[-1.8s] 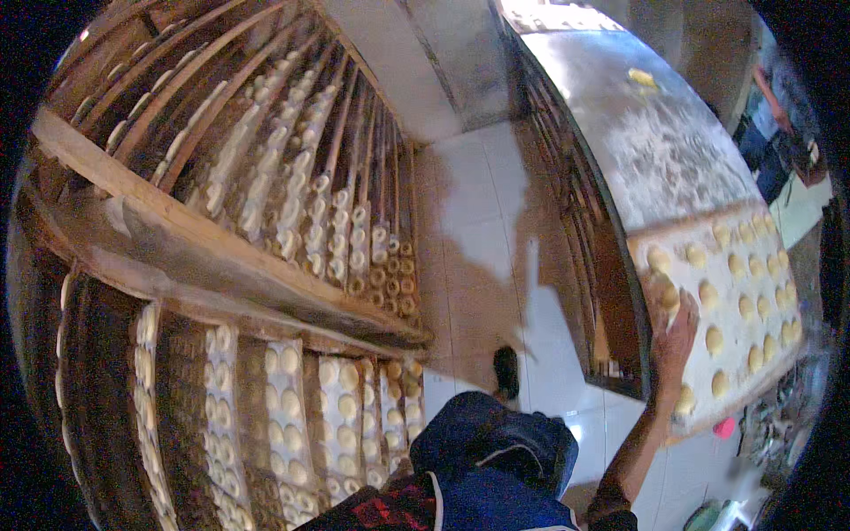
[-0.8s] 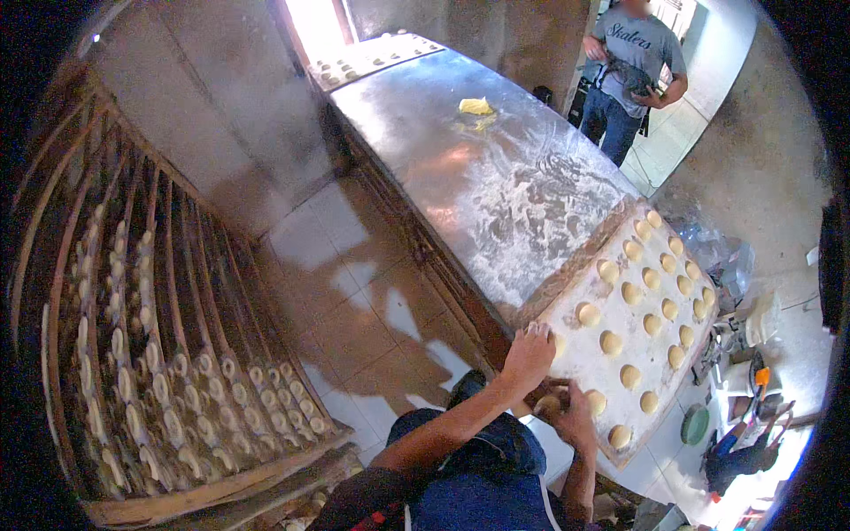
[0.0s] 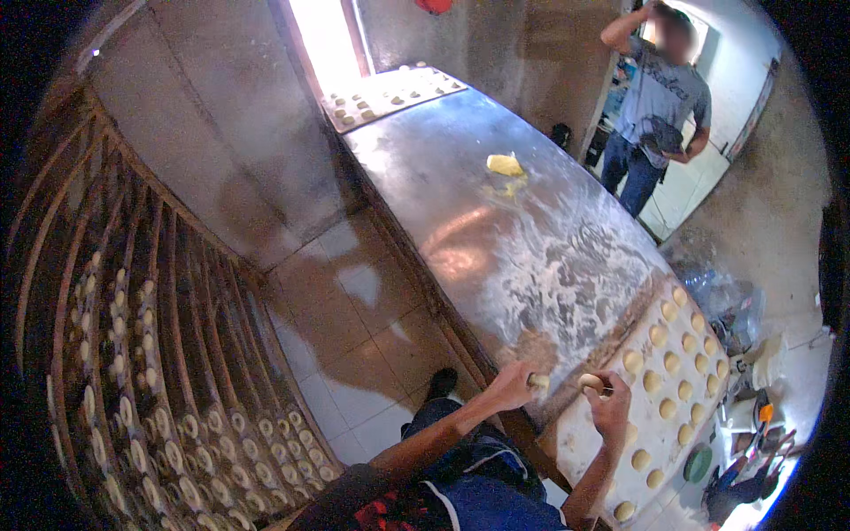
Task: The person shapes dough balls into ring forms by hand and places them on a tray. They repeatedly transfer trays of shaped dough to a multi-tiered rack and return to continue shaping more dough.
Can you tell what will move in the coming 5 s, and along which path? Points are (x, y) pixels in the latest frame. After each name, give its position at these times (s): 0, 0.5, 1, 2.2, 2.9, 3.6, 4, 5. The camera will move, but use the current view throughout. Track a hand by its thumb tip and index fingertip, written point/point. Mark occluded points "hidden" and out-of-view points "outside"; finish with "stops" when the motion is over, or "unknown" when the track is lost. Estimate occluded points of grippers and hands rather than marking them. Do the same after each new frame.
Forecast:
dough ball: (538, 381) (525, 317) stops
dough piece: (590, 382) (554, 347) (541, 339) hidden (552, 407) (559, 446) (562, 428) hidden
left hand: (541, 389)/(542, 376) (532, 337)/(533, 321) (536, 339)/(537, 331) (533, 329)/(528, 338) (563, 393)/(553, 396) (569, 418)/(564, 415) (561, 414)/(570, 402) (558, 423)/(565, 411)
right hand: (589, 390)/(594, 377) (559, 349)/(572, 346) (535, 343)/(548, 340) (546, 335)/(526, 353) (571, 407)/(552, 420) (570, 450)/(567, 452) (582, 476)/(616, 469) (568, 436)/(586, 424)

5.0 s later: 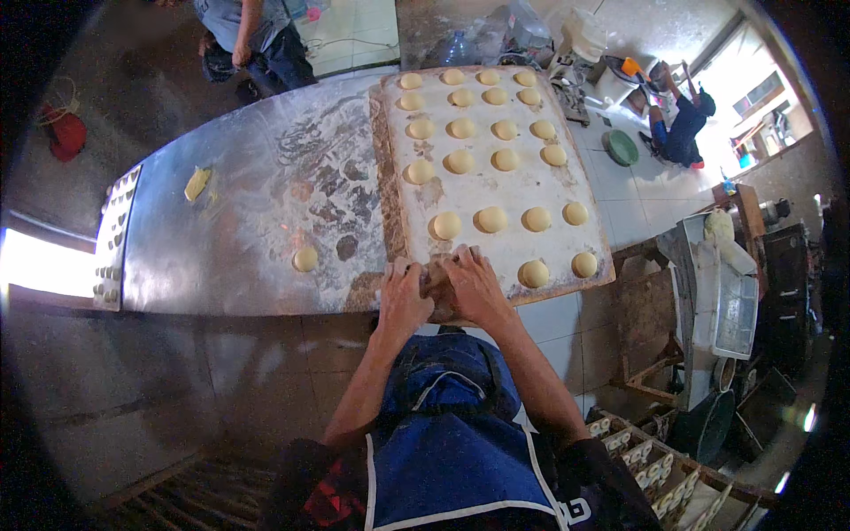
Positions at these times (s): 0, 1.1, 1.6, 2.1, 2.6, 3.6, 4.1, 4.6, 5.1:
dough piece: hidden (434, 271) (437, 281) (449, 294) (439, 288) stops
dough piece: (534, 273) (534, 273) (534, 273) (534, 273) (531, 270) (306, 210) (296, 212) (299, 230) (300, 228)
dough ball: (446, 224) (446, 224) (446, 224) (446, 224) (446, 224) (276, 235) stops
left hand: (428, 289)/(419, 275) (424, 233)/(443, 237) (427, 253)/(439, 262) (427, 264)/(426, 267) (432, 282)/(426, 268) (285, 237)/(274, 228) (293, 218)/(295, 208) (292, 225)/(287, 206) (280, 230)/(283, 218)
right hand: (449, 286)/(449, 260) (453, 243)/(441, 277) (452, 265)/(452, 295) (448, 297)/(454, 292) (524, 282)/(538, 257) (311, 213)/(313, 199) (303, 216)/(307, 200) (304, 235)/(300, 208) (320, 197)/(322, 224)

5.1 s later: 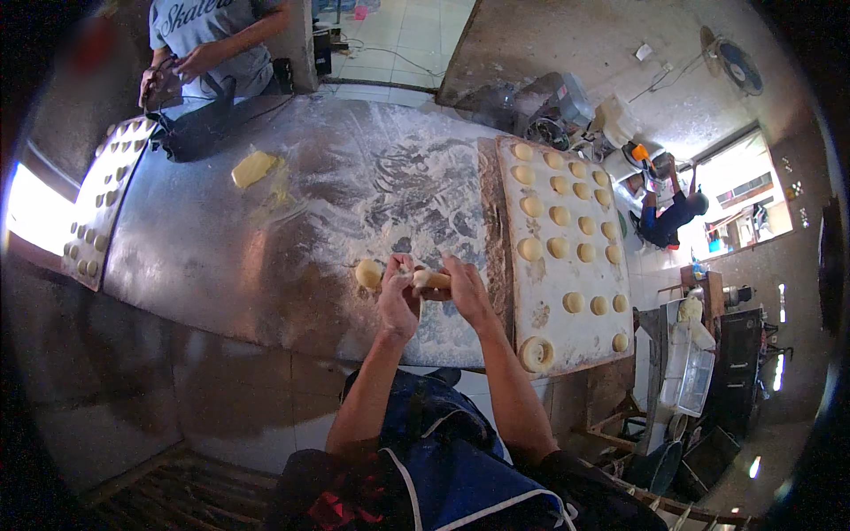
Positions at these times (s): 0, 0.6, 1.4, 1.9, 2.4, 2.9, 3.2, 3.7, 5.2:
dough piece: (429, 279) (489, 307) (557, 358) (556, 359) (545, 309) (530, 306) (539, 313) stops
dough piece: (574, 303) (574, 303) (574, 303) (574, 303) (574, 303) (564, 295) (562, 301) (426, 242) (512, 270)
left hand: (410, 277)/(411, 263) (460, 282)/(471, 282) (534, 330)/(529, 325) (531, 327)/(530, 325) (517, 281)/(503, 277) (521, 291)/(515, 282) (521, 291)/(512, 282) (410, 283)/(404, 278) (485, 247)/(491, 256)
right hand: (456, 253)/(440, 276) (504, 287)/(480, 298) (567, 339)/(546, 358) (558, 341)/(552, 361) (543, 306)/(555, 288) (559, 300)/(566, 283) (554, 301)/(560, 288) (430, 242)/(438, 230) (518, 248)/(500, 262)

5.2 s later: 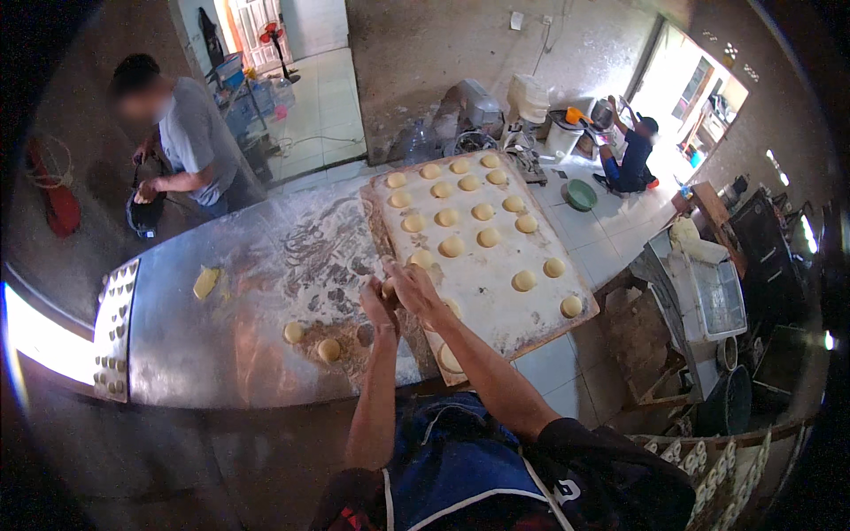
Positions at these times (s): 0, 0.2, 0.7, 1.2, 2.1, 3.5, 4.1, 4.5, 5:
dough piece: (389, 287) (405, 291) (445, 301) (481, 310) (499, 331) stops
dough piece: (525, 280) (525, 280) (525, 280) (525, 280) (525, 280) (355, 326) (345, 327) (354, 315) (405, 310)
left hand: (365, 277)/(378, 283) (398, 276)/(411, 283) (455, 289)/(458, 301) (461, 297)/(459, 288) (470, 302)/(479, 316) (326, 364)/(323, 361) (343, 329)/(338, 317) (344, 318)/(337, 309) (382, 290)/(393, 302)
right hand: (392, 265)/(390, 284) (419, 270)/(419, 292) (469, 287)/(472, 311) (481, 294)/(486, 316) (513, 320)/(513, 330) (362, 322)/(364, 309) (356, 331)/(355, 305) (372, 292)/(373, 305) (406, 291)/(413, 316)

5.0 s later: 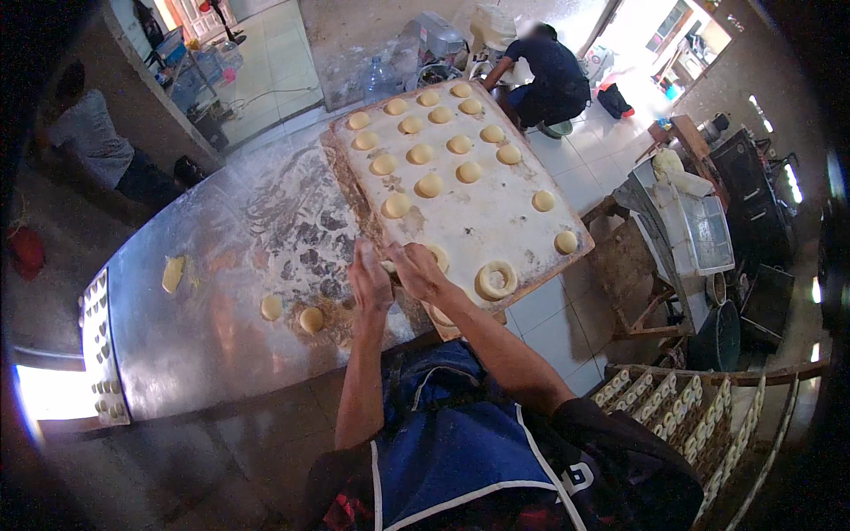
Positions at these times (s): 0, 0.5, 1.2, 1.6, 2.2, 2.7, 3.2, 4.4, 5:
dough piece: (388, 265) (433, 255) (467, 247) (472, 228) (470, 238) stops
dough piece: (566, 242) (566, 242) (566, 242) (566, 242) (562, 243) (334, 260) (292, 280) (352, 266) (421, 261)
left hand: (358, 245)/(372, 257) (402, 233)/(413, 229) (448, 237)/(431, 221) (444, 208)/(438, 216) (450, 227)/(438, 219) (283, 328)/(279, 326) (289, 295)/(283, 289) (337, 248)/(346, 257) (403, 241)/(408, 244)
right hand: (386, 244)/(397, 270) (435, 235)/(437, 259) (472, 232)/(472, 251) (476, 238)/(481, 220) (553, 249)/(562, 234) (336, 264)/(333, 251) (308, 275)/(307, 258) (346, 250)/(359, 262) (418, 239)/(433, 268)

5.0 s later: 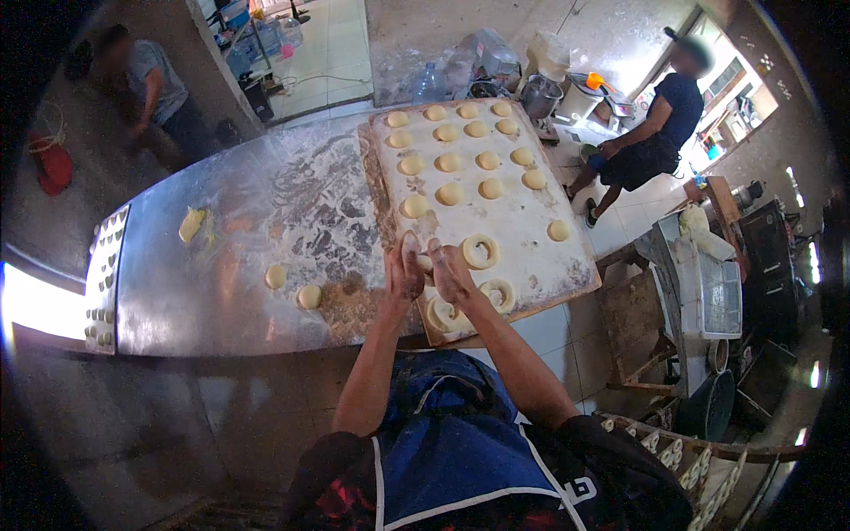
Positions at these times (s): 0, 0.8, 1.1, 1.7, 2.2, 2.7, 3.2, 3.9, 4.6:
dough piece: (425, 262) (543, 287) stops
dough piece: (558, 230) (558, 230) (558, 230) (555, 236) (363, 301) (348, 294) (342, 293) (414, 269) hidden
left hand: (413, 240)/(418, 245) (533, 262)/(527, 274) (524, 260)/(514, 255) (401, 272)/(395, 260) (287, 316)/(285, 310) (350, 302)/(350, 293) (346, 302)/(336, 276) (389, 252)/(404, 261) (486, 262)/(482, 261)
right hand: (426, 240)/(436, 272) (548, 280)/(542, 293) (552, 300)/(578, 277) (550, 243)/(554, 235) (367, 296)/(369, 283) (360, 303)/(359, 281) (357, 262)/(345, 260) (422, 253)/(417, 270) (484, 270)/(488, 277)

